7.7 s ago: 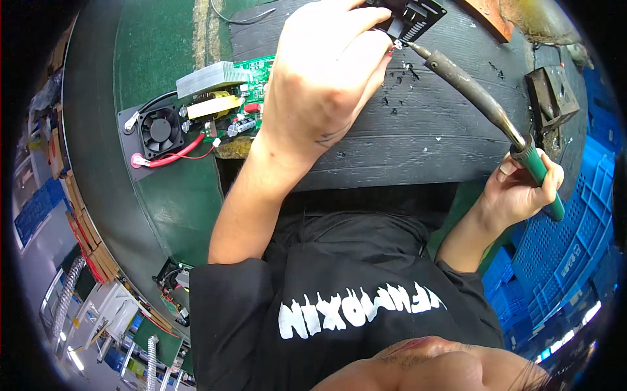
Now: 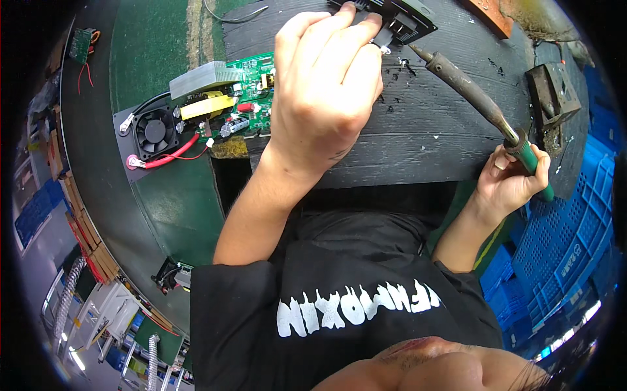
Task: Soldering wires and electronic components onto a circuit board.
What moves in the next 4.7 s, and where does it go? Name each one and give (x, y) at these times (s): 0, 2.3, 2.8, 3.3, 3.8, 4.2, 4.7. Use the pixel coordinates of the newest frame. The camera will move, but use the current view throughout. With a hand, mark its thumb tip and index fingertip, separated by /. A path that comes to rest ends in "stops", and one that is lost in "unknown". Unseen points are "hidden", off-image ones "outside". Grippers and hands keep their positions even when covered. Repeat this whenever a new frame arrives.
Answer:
soldering iron with green handle: (493, 117) (527, 97) (547, 177) (544, 156) (536, 135) (539, 119) (549, 95)
black socket panel: (397, 18) (357, 27) stops
left hand: (386, 22)/(390, 27) (208, 303)/(204, 309) (269, 324)/(262, 325) (243, 300)/(240, 297) (306, 307)/(303, 300) (300, 305)/(293, 298) (284, 300)/(289, 298)
right hand: (547, 162)/(530, 150) (558, 138)/(548, 132) (556, 207)/(549, 205) (553, 191)/(546, 183) (548, 168)/(540, 159) (548, 155)/(537, 134) (553, 119)/(535, 111)

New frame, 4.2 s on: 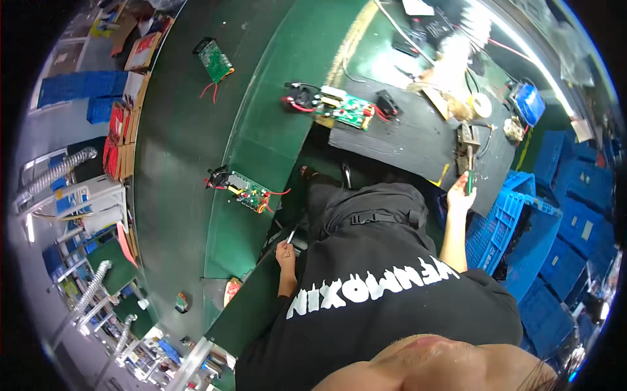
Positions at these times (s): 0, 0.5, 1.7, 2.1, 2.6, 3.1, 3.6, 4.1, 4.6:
green circuit board with fan: (214, 60) (214, 60) (214, 60) (214, 60) (214, 60) (214, 60) (214, 60) (196, 120) (208, 127)
green circuit board with fan: (182, 302) (182, 302) hidden hidden hidden (181, 301) (183, 254) (207, 224) (231, 234)
left hand: (290, 245)/(286, 241) (279, 239)/(282, 241) (196, 295)/(197, 291) (195, 303)/(197, 302) (190, 304)/(194, 302) (181, 299)/(183, 300) (164, 295)/(167, 296) (179, 263)/(183, 268) (231, 268)/(234, 273)
right hand: (475, 187)/(468, 173) (483, 168)/(472, 162) (220, 248)/(215, 256) (221, 247)/(222, 254) (220, 248)/(222, 251) (221, 250)/(217, 258) (187, 180)/(184, 174) (201, 146)/(191, 121) (193, 150)/(190, 123)

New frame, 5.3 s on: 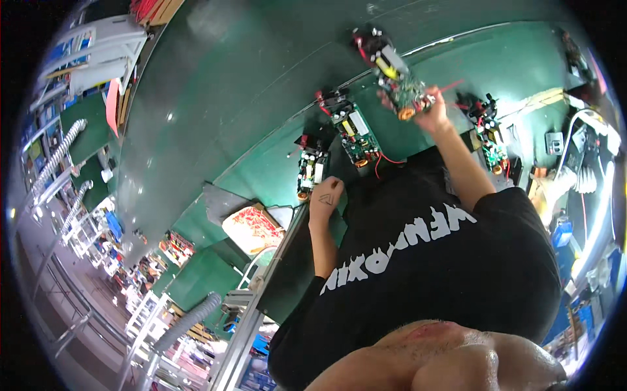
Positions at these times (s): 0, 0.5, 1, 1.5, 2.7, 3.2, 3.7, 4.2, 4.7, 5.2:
soldering iron with green handle: hidden (515, 241) (515, 241) (515, 241) (515, 241) (515, 241) (512, 243) (501, 258) (508, 233) (511, 217)
black socket panel: (514, 170) (514, 170) (514, 170) (514, 170) (527, 170) (526, 184) stops
green circuit board with fan: (391, 72) (406, 102) stops
green circuit board with fan: (312, 168) (342, 153) stops
left hand: (343, 182)/(340, 181) (389, 177)/(382, 174) (429, 187)/(429, 183) (459, 175)/(462, 174) (534, 157)/(540, 151) (506, 172)/(509, 172) (507, 169)/(511, 170) (508, 172)/(512, 172) (515, 176)/(519, 176) (519, 181)/(522, 183)
right hand: (430, 89)/(391, 78) (431, 165)/(418, 157) (424, 184)/(426, 183) unknown

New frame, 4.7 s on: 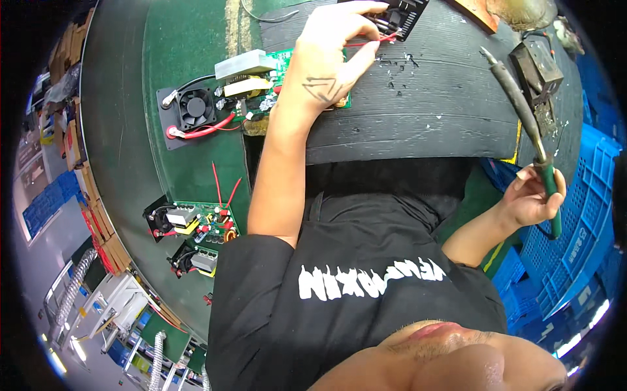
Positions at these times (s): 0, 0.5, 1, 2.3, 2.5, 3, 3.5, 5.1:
soldering iron with green handle: (532, 132) (489, 110) (474, 106) (465, 107) (464, 111) (464, 109) (464, 114) (475, 108)
black socket panel: (400, 14) (396, 21) (393, 27) (391, 34) (396, 33) (394, 36) (396, 38) hidden
left hand: (374, 43)/(376, 32) (387, 36)/(385, 29) (387, 37)/(386, 29) stops
right hand: (561, 206)/(554, 167) (539, 189)/(533, 151) (532, 183)/(521, 144) (520, 165)/(508, 133) (513, 171)/(506, 138) (517, 170)/(506, 135) (509, 174)/(508, 147) (521, 170)/(514, 144)

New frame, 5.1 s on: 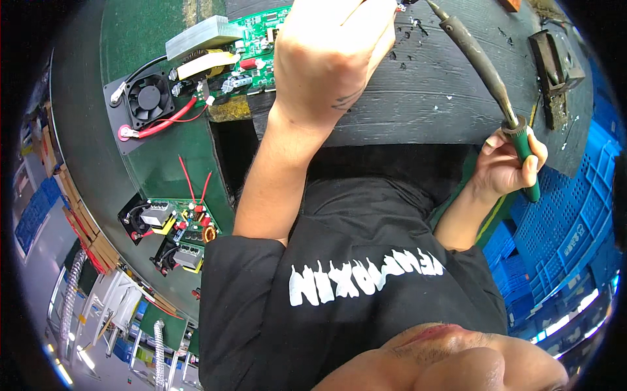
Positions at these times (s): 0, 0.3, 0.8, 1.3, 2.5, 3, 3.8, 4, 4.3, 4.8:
soldering iron with green handle: (503, 98) (504, 99) (501, 96) (500, 93) (509, 80) (503, 82) (494, 83) (501, 88) (498, 82) (500, 77)
green circuit board with fan: (208, 67) (208, 67) (208, 67) (215, 75) (80, 190) (81, 250) stops
black socket panel: hidden hidden (407, 4) outside (59, 167) (47, 258) stops
green circuit board with fan: (167, 218) (167, 218) (167, 218) (167, 218) (167, 218) (173, 216) (185, 72) (200, 65) stops
left hand: (401, 2)/outside (403, 3)/outside (397, 3)/outside (254, 72)/(222, 5) (105, 183)/(91, 172) (147, 212)/(127, 205) (129, 103)/(123, 91) (109, 97)/(104, 98) (50, 150)/(56, 144) (44, 152)/(57, 149)
right hand: (536, 170)/(532, 140) (539, 170)/(534, 138) (537, 166)/(532, 135) (533, 153)/(528, 126) (541, 125)/(531, 102) (538, 126)/(526, 104) (530, 130)/(522, 106) (531, 134)/(524, 110) (531, 130)/(523, 107) (533, 125)/(524, 102)

